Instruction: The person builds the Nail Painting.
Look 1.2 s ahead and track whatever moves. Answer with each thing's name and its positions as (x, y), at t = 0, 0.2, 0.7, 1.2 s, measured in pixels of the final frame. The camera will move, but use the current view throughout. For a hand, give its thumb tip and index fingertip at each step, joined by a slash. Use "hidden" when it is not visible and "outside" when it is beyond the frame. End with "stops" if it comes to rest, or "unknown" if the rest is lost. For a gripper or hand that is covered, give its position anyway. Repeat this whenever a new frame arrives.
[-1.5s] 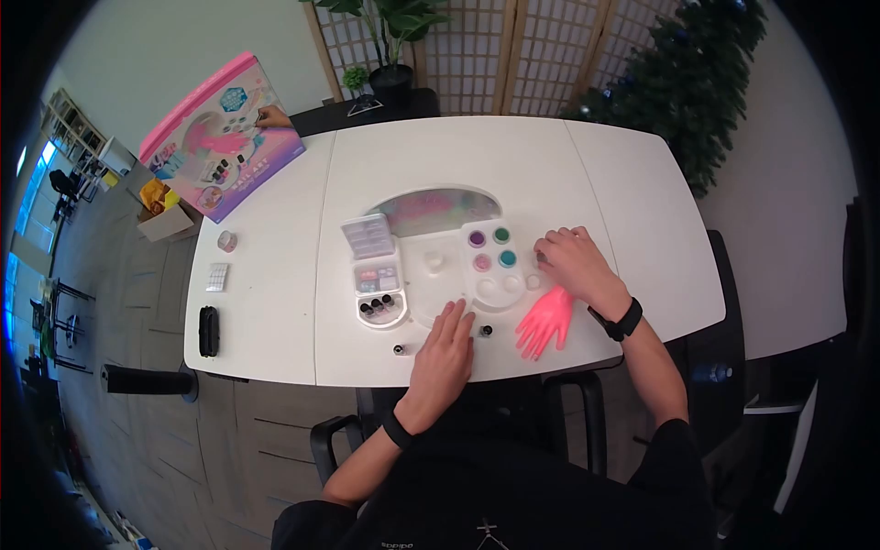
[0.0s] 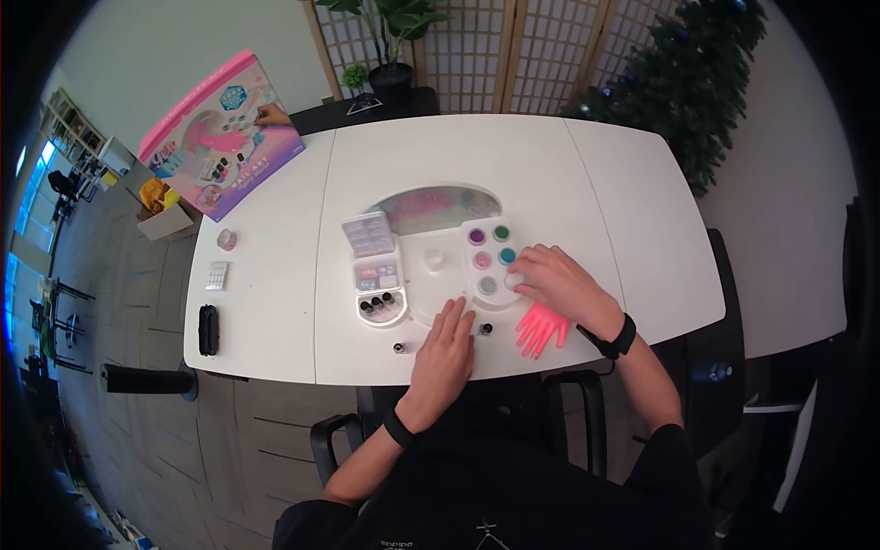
pink practice hand: (545, 320) (545, 320) (549, 313) (527, 281)
left hand: (467, 340)/(470, 313) (467, 340)/(470, 314) (470, 339)/(472, 313) (465, 287)/(462, 266)
right hand: (517, 289)/(514, 273) (516, 292)/(512, 275) (571, 281)/(574, 274) (538, 231)/(529, 228)

